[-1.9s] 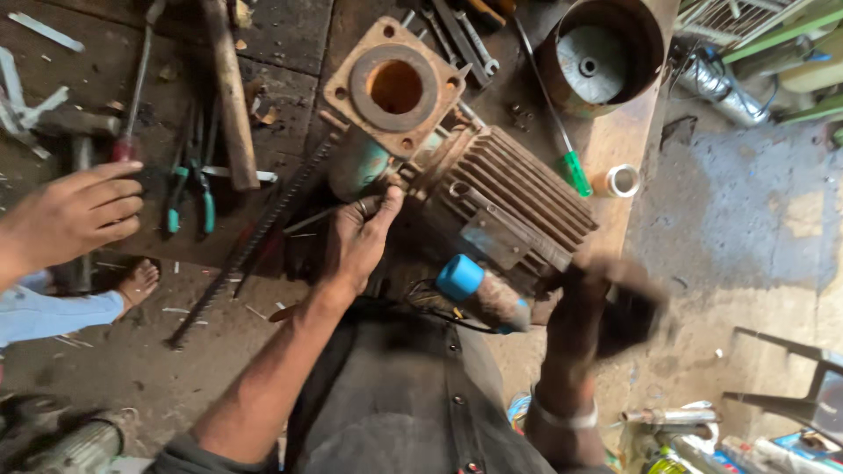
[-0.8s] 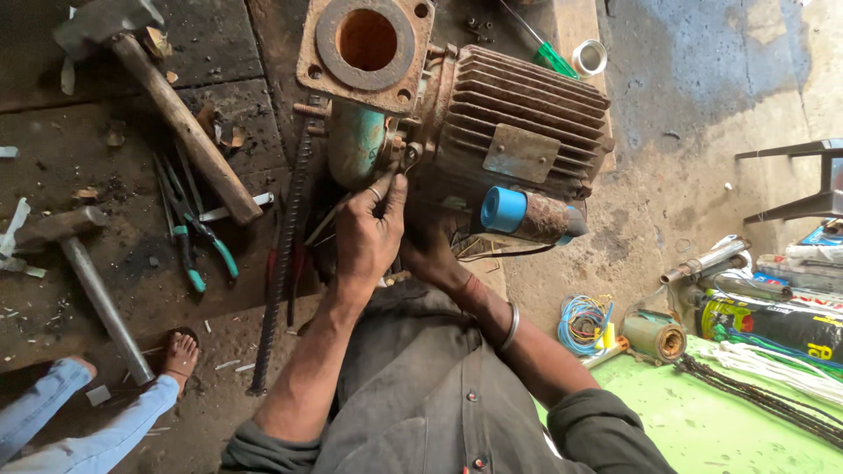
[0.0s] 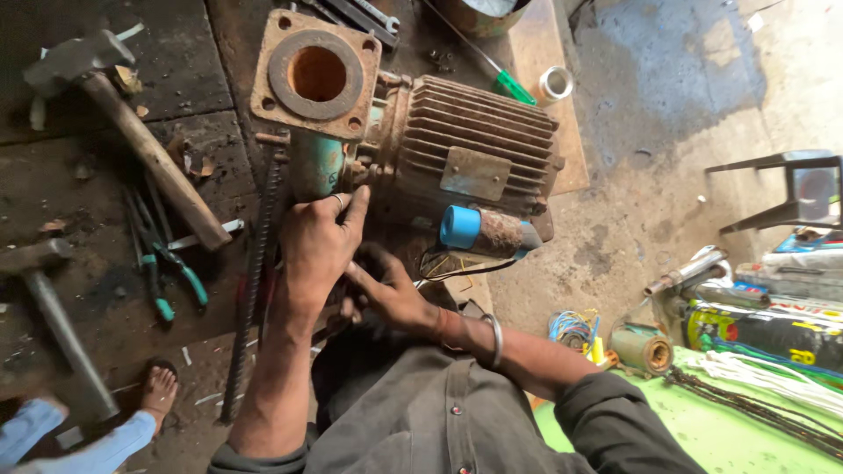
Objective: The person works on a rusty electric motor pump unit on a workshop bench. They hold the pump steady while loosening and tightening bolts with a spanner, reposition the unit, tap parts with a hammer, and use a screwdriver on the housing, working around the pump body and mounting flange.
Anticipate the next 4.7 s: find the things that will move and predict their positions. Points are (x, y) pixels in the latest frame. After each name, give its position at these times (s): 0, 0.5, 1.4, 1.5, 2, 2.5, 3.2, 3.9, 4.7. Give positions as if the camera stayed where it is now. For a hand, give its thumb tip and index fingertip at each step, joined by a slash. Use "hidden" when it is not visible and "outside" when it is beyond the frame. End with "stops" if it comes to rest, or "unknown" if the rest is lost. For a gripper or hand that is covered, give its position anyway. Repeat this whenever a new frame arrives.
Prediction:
steel ring spanner: (353, 250) (354, 272) (453, 62) (458, 61) (459, 66) (460, 65) (469, 67) (472, 67) (466, 78)
left hand: (365, 187)/(357, 199) (357, 180)/(354, 201) (343, 172)/(354, 173) (346, 177)/(359, 170) (341, 177)/(363, 161) (337, 180)/(354, 171) (357, 176)/(362, 173) (356, 177)/(355, 162) (352, 172)/(379, 164)
right hand: (345, 267)/(338, 263) (351, 300)/(326, 268) (466, 56)/(453, 56) (468, 56)/(456, 54) (470, 60)/(458, 53) (470, 63)/(456, 57) (474, 71)/(464, 60) (472, 69)/(461, 66) (459, 84)/(456, 69)

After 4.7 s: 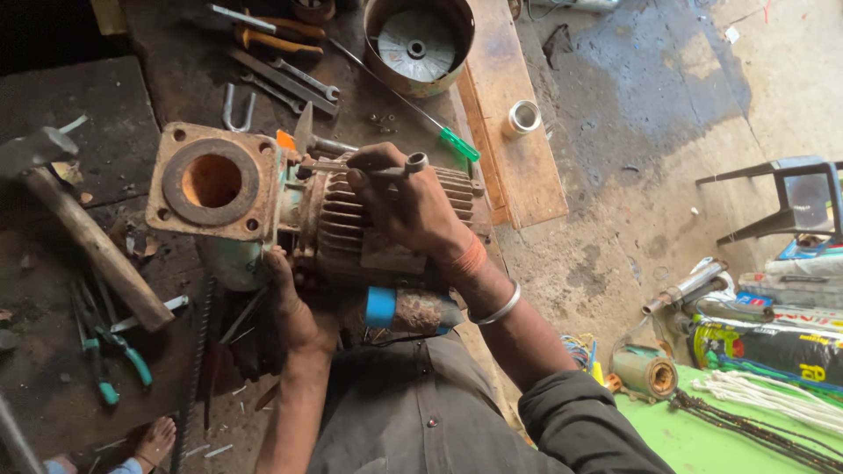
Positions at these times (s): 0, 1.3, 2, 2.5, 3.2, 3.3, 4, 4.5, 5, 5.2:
steel ring spanner: (364, 170) (366, 169) (366, 169) (360, 171) (364, 168) (367, 168) (444, 234) (332, 348) (323, 332) (319, 326)
left hand: (277, 254)/(308, 240) (292, 248)/(305, 238) (292, 262)/(296, 242) (289, 263)/(309, 237) (275, 263)/(293, 246) (282, 267)/(294, 246) (285, 279)/(307, 257) (265, 317)/(288, 303) (304, 279)/(304, 270) (298, 279)/(301, 271)
right hand: (355, 177)/(355, 161) (357, 169)/(359, 160) (358, 174)/(359, 162) (352, 178)/(354, 158) (356, 174)/(356, 162) (356, 170)/(357, 160) (405, 240)/(410, 188) (301, 403)/(298, 381) (286, 340)/(308, 289) (280, 336)/(316, 283)

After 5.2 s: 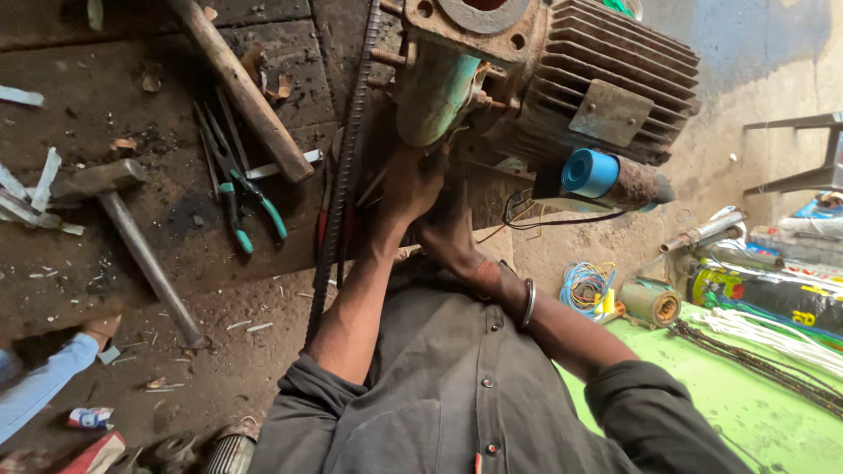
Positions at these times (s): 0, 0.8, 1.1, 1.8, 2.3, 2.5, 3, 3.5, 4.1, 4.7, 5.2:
steel ring spanner: (469, 196) (445, 176) (444, 180) (449, 164) (435, 191) (439, 183) (442, 168) (438, 173) (449, 179) (463, 187) (467, 142)
left hand: (449, 144)/(446, 138) (451, 150)/(452, 140) (448, 150)/(450, 141) (471, 189)/(467, 163) (548, 4)/outside (521, 12)/outside (437, 157)/(428, 145) (451, 174)/(450, 159) (505, 62)/(495, 9) (497, 37)/(499, 13) (460, 170)/(459, 157)
right hand: (413, 205)/(454, 155) (418, 220)/(404, 223) (416, 202)/(397, 198) (458, 200)/(440, 190) (435, 185)/(427, 219) (438, 179)/(426, 215) (413, 187)/(398, 182) (427, 182)/(401, 187) (427, 189)/(409, 213) (487, 156)/(473, 184) (542, 122)/(540, 94)

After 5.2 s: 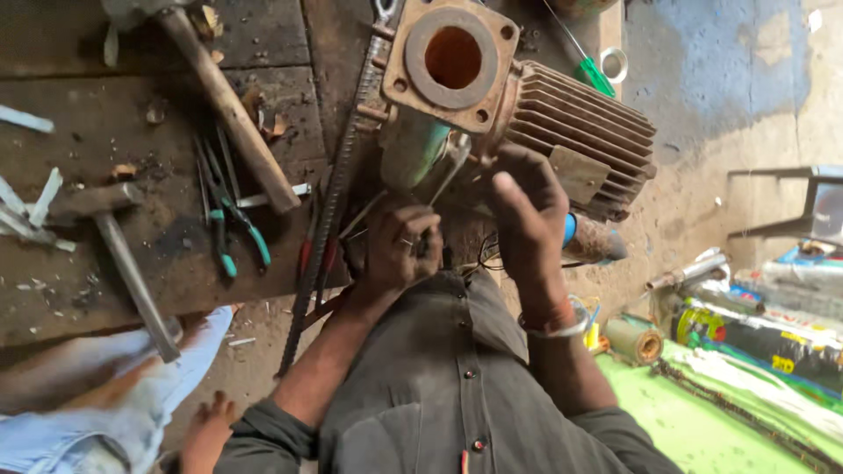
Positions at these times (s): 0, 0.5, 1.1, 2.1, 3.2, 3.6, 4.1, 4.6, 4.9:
steel ring spanner: (439, 192) (439, 209) (480, 312) (487, 271) hidden hidden (444, 241) (433, 243) (426, 244)
left hand: (431, 217)/(430, 206) (426, 199)/(423, 189) (452, 163)/(450, 143) (455, 155)/(456, 144) (437, 182)/(437, 174) (440, 173)/(437, 170) (449, 187)/(449, 169) (446, 175)/(446, 180) (438, 171)/(445, 179)
right hand: (503, 183)/(504, 157) (421, 260)/(421, 232) (524, 330)/(525, 320) (487, 265)/(466, 265) (402, 237)/(409, 215) (401, 226)/(399, 219) (444, 237)/(431, 233) (410, 230)/(405, 229) (406, 234)/(406, 222)

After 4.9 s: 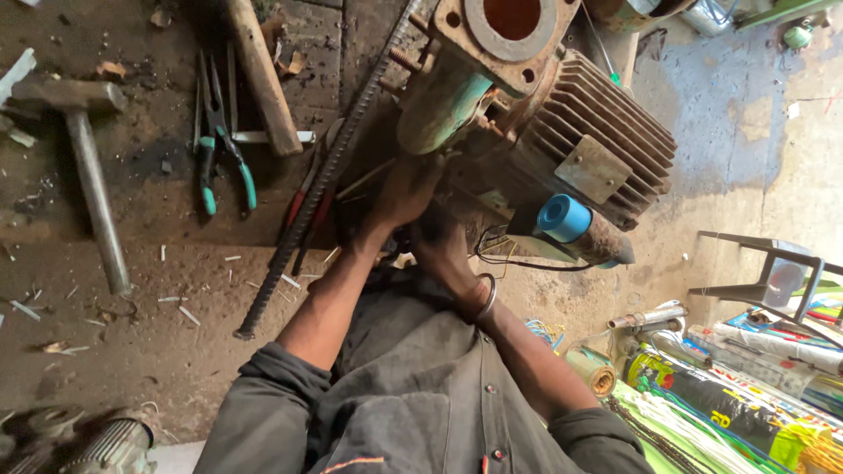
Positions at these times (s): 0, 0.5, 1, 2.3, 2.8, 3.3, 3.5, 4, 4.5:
steel ring spanner: (423, 220) (411, 221) (451, 236) (662, 120) (664, 118) (678, 119) stops
left hand: (450, 147)/(454, 159) (457, 145)/(460, 146) (462, 159)/(455, 130) (457, 185)/(457, 144) (472, 169)/(462, 134) (459, 158)/(457, 135) (460, 158)/(451, 137) (462, 162)/(456, 136) (468, 169)/(459, 141)
right hand: (404, 206)/(405, 196) (421, 195)/(410, 188) (450, 242)/(428, 229) (640, 153)/(652, 120) (641, 156)/(653, 122) (650, 157)/(663, 122) stops

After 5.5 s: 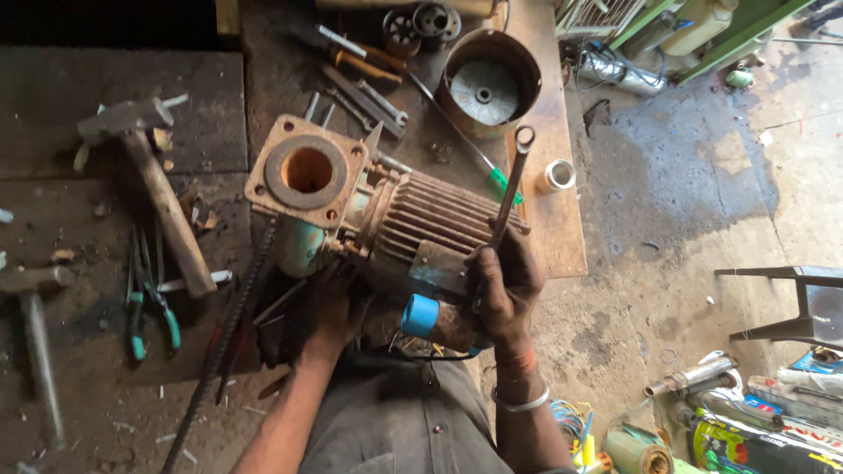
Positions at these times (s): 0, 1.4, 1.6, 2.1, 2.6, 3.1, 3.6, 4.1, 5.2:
left hand: (371, 289)/(356, 256) (353, 251)/(359, 243) (372, 283)/(363, 256) (367, 285)/(355, 254) (374, 288)/(360, 259) (363, 274)/(367, 258) (370, 281)/(365, 265) (364, 284)/(357, 253) (363, 272)/(361, 250)

